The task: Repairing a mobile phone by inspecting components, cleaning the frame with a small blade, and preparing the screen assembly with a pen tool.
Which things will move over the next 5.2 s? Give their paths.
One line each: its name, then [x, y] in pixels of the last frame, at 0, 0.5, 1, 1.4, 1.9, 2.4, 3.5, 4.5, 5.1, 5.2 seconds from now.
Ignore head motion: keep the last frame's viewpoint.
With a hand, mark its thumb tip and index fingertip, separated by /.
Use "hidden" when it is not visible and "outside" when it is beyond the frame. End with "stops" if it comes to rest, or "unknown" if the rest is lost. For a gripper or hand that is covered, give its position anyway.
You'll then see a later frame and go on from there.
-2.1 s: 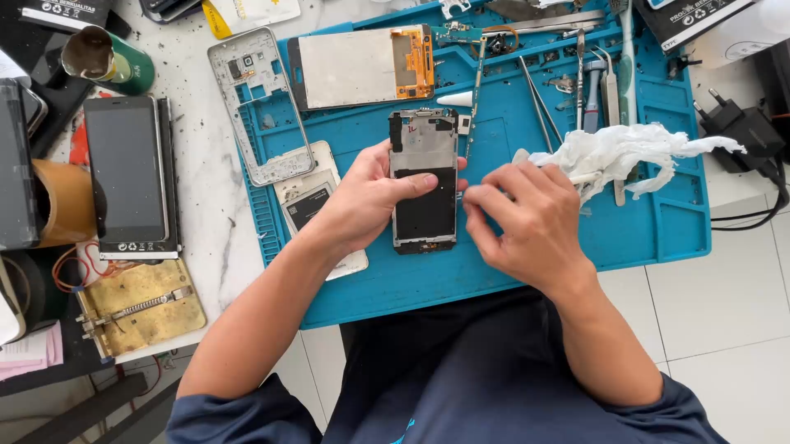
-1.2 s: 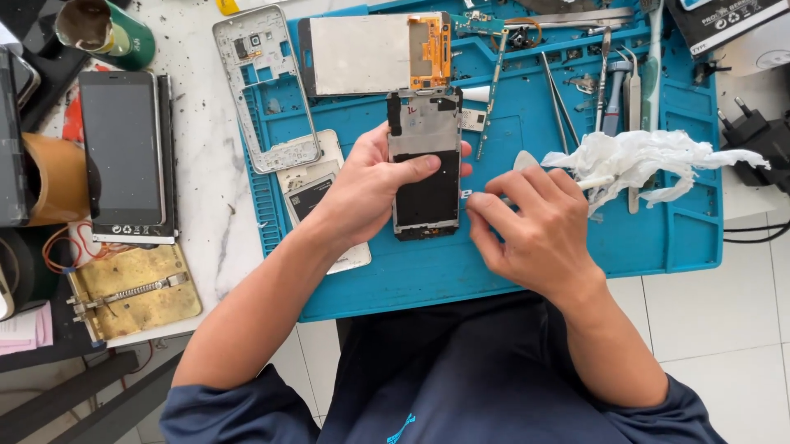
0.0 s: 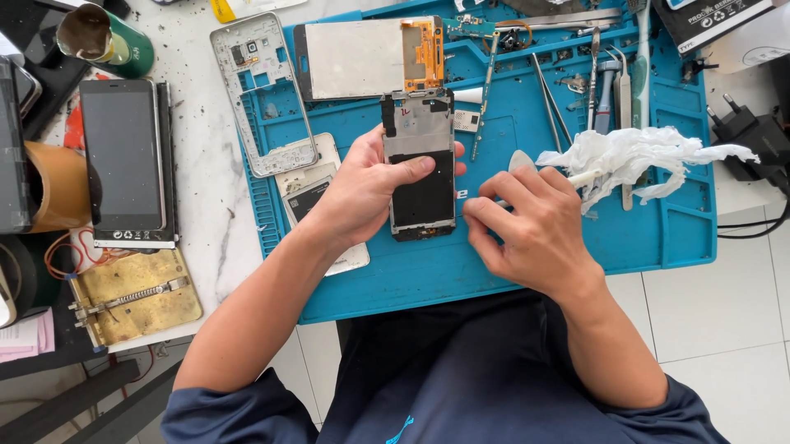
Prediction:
black and silver phone midframe: [420, 164] [420, 164] [422, 165] [421, 164] [396, 146] [390, 144] [415, 210] [404, 212] stops
white-handled scalpel: [533, 189] [534, 189] [535, 191] [535, 196] [543, 197] hidden hidden [549, 203] stops
left hand: [440, 161]/[444, 123] [438, 160]/[445, 124] [441, 161]/[448, 125] [443, 161]/[449, 124] [426, 145]/[419, 105] [377, 104]/[411, 109] [461, 258]/[464, 186] [457, 259]/[462, 184] [447, 270]/[464, 182] [448, 269]/[465, 181]
right hand: [470, 207]/[470, 211] [469, 210]/[468, 212] [472, 208]/[472, 213] [470, 220]/[472, 225] [480, 202]/[478, 195] [592, 160]/[600, 153] [525, 190]/[523, 145] [489, 193]/[482, 199] stops

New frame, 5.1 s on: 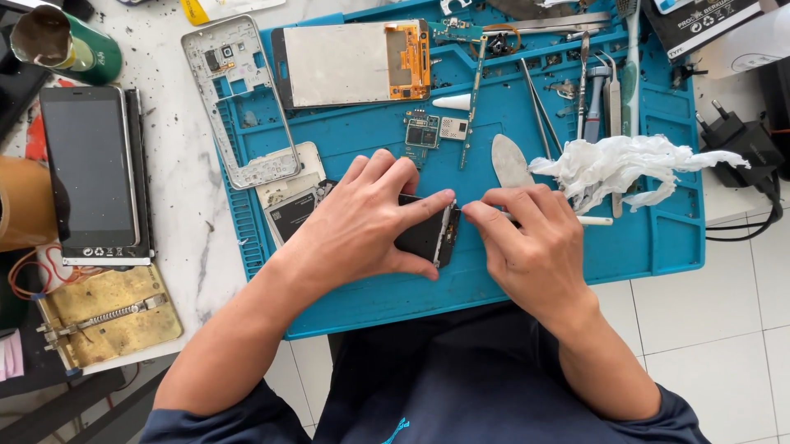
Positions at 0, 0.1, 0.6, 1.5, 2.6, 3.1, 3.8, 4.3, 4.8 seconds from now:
right hand: [479, 205]/[470, 208] [477, 206]/[470, 206] [471, 204]/[469, 208] [468, 205]/[469, 209] [467, 207]/[469, 215] [466, 213]/[470, 219] stops

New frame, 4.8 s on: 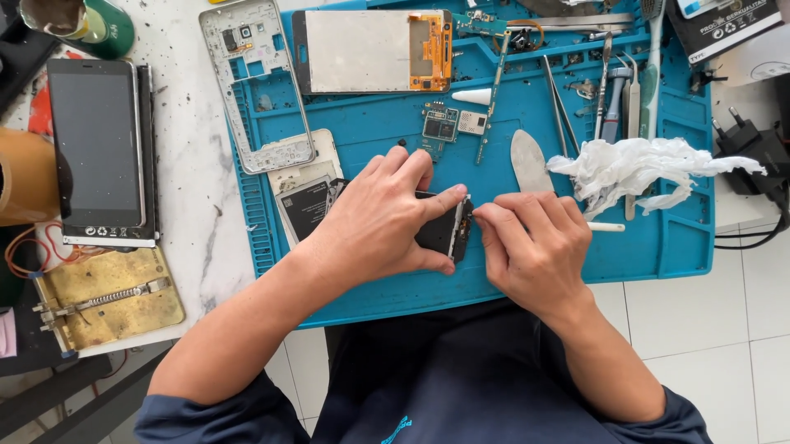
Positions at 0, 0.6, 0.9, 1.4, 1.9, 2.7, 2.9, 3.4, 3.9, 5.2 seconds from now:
black and silver phone midframe: [399, 217] [400, 216] [400, 215] [401, 217] [404, 218] [411, 218] [404, 213] [408, 213] [424, 216] [434, 214]
white-handled scalpel: [548, 221] [546, 216] [549, 217] [556, 215] [605, 238] [593, 207] [588, 201] [613, 191] [595, 247] [595, 247]
left hand: [451, 276]/[463, 187] [453, 277]/[463, 186] [453, 276]/[463, 185] [459, 274]/[463, 184] [464, 262]/[460, 175] [469, 254]/[461, 171] [468, 248]/[459, 166] [467, 247]/[456, 161] [491, 238]/[476, 156] [487, 234]/[471, 154]
right hand: [482, 208]/[482, 212] [483, 206]/[482, 212] [480, 211]/[483, 214] [483, 208]/[482, 212] [525, 235]/[519, 229] [500, 218]/[506, 217] [498, 216]/[505, 208] [524, 195]/[521, 182] [479, 228]/[505, 183] [497, 171]/[491, 172]

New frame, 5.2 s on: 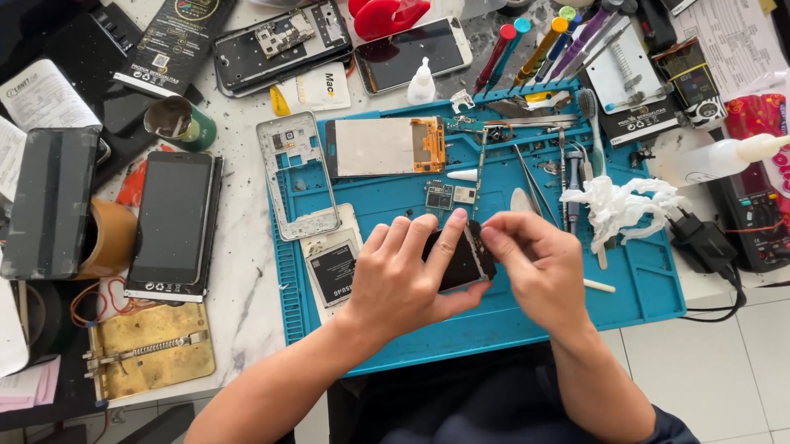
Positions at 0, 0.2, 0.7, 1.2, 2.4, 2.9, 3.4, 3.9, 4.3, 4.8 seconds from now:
black and silver phone midframe: [438, 263] [435, 260] [480, 232] [489, 241] [488, 258] [469, 245] [458, 229] [455, 228] [474, 234] [456, 241]
left hand: [483, 277]/[463, 213] [482, 273]/[456, 209] [471, 261]/[415, 177] [424, 217]/[434, 201] [416, 207]/[429, 200] [407, 198]/[420, 175] [446, 241]/[414, 159] [441, 235]/[404, 158] [459, 251]/[444, 205] [456, 249]/[456, 243]
right hand: [487, 228]/[482, 229] [527, 210]/[511, 225] [552, 210]/[554, 207] [561, 254]/[548, 255] [567, 288]/[555, 278] [529, 295]/[525, 280] [465, 319]/[525, 273] [433, 303]/[466, 250] [521, 248]/[509, 235] [489, 248]/[500, 237]

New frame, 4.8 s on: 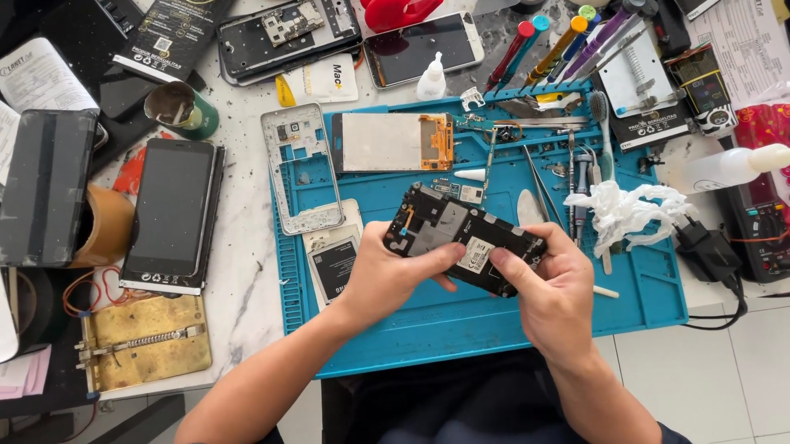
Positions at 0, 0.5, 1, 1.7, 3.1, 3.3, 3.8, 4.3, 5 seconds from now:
black and silver phone midframe: [465, 241] [468, 242] [480, 229] [480, 228] [463, 250] [466, 248] [474, 260] [482, 283] [482, 296]
left hand: [467, 249]/[466, 242] [468, 253]/[467, 242] [462, 264]/[468, 220] [458, 247]/[468, 207] [462, 251]/[467, 234] [464, 256]/[468, 233] [477, 280]/[483, 251] [485, 287]/[489, 277] [463, 249]/[460, 263]
right hand: [497, 249]/[509, 238] [498, 254]/[516, 243] [503, 260]/[506, 237] [500, 245]/[496, 248] [491, 252]/[493, 277] [486, 255]/[492, 278] [490, 254]/[494, 271] [506, 262]/[498, 240] [515, 257]/[510, 270]

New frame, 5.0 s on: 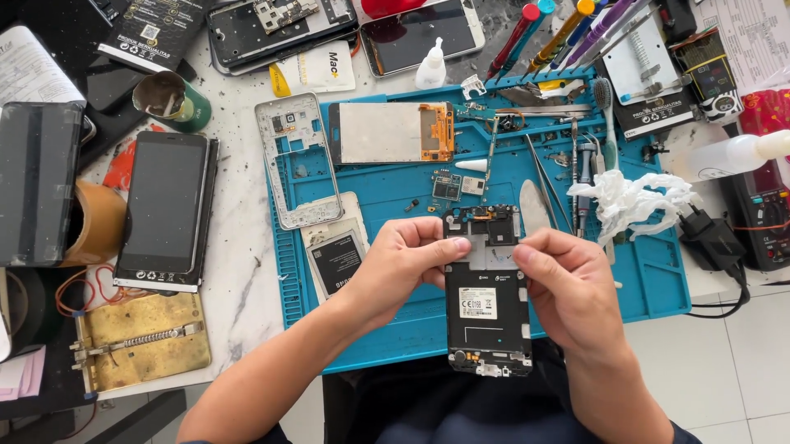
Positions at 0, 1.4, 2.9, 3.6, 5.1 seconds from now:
black and silver phone midframe: [486, 290] [527, 267] [498, 284] [488, 300] [485, 226]
left hand: [466, 242]/[464, 257] [468, 308]/[463, 308] [484, 275]/[489, 239] [484, 280]/[485, 232] [438, 209]/[444, 212]
right hand: [519, 249]/[514, 262] [528, 317]/[548, 302] [498, 286]/[503, 267] [499, 259]/[508, 269] [537, 263]/[534, 242]

